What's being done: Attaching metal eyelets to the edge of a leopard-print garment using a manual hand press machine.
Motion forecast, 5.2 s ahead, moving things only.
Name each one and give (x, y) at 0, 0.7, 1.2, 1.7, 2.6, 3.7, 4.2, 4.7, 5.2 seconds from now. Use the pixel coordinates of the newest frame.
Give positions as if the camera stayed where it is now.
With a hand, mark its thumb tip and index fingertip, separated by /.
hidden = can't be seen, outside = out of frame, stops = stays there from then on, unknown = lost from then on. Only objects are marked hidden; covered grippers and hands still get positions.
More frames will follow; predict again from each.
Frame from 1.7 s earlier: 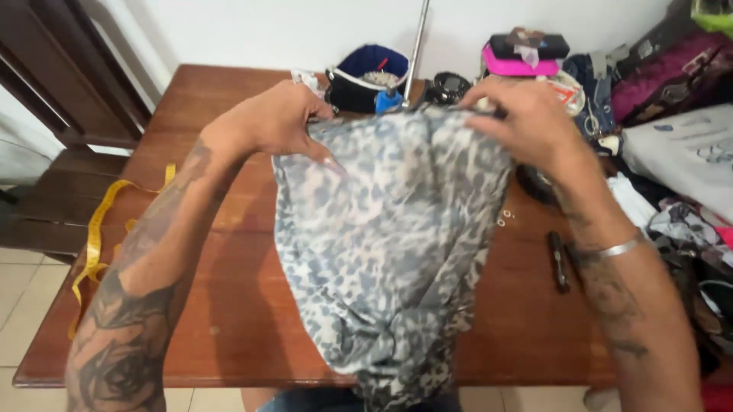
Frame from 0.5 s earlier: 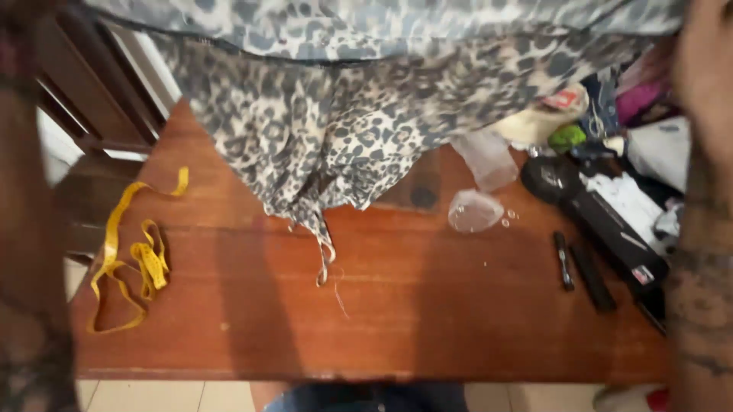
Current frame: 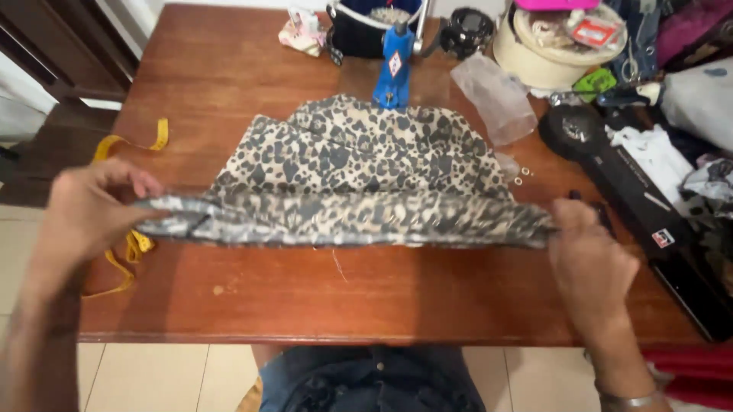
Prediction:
leopard-print garment: (357, 177) (353, 203) (358, 211) (356, 208) (371, 210) (379, 204) (377, 210) (388, 210) (378, 209)
left hand: (170, 214)/(144, 201) (173, 285)/(177, 266) (191, 328)/(196, 292) (158, 294)/(153, 290) (217, 303)/(221, 271) (245, 321)/(279, 296) (204, 336)/(209, 323) (282, 300)/(266, 248) (296, 284)/(283, 258)
right hand: (568, 227)/(562, 211) (539, 287)/(531, 268) (521, 310)/(512, 294) (536, 273)/(541, 274) (586, 296)/(571, 259) (390, 344)/(353, 309) (395, 339)/(359, 312) (383, 321)/(368, 270) (381, 310)/(359, 267)

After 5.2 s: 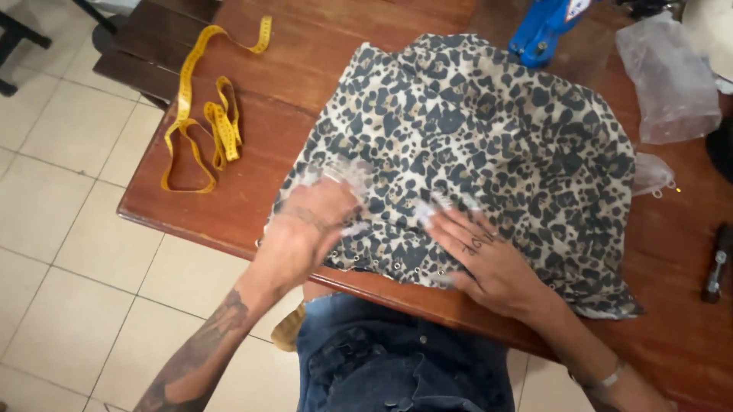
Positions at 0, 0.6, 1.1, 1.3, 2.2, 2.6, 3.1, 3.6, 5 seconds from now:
leopard-print garment: (464, 174) (459, 173) (429, 171) (420, 170) (396, 168) (396, 167) (398, 163) (402, 166) (407, 171)
left hand: (361, 232)/(351, 202) (337, 266)/(350, 217) (281, 192)/(274, 140) (264, 190)/(257, 150) (481, 297)/(481, 276) (480, 310)/(468, 276) (472, 299)/(463, 270) (482, 294)/(474, 283) (397, 267)/(419, 228)
right hand: (439, 277)/(425, 229) (435, 322)/(418, 268) (549, 276)/(558, 234) (552, 279)/(565, 237) (515, 302)/(528, 277) (525, 293)/(534, 281) (516, 287)/(524, 276) (513, 297)/(525, 287) (621, 330)/(622, 281)

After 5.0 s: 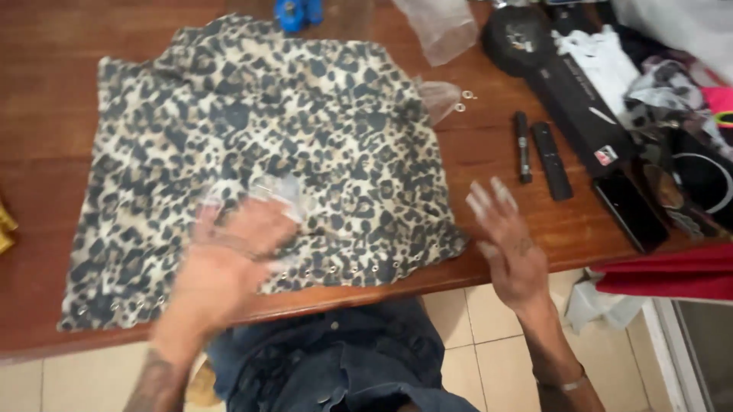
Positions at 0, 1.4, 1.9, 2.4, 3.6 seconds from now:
leopard-print garment: (259, 169) (319, 163) (302, 158) (294, 144) (281, 150)
left hand: (286, 268)/(294, 221) (141, 325)/(167, 294) (87, 275)/(113, 250) (97, 185)/(121, 202) (68, 189)/(66, 188)
right hand: (484, 246)/(473, 202) (469, 276)/(467, 245) (518, 231)/(503, 226) (465, 132)/(452, 135) (471, 146)/(473, 135)

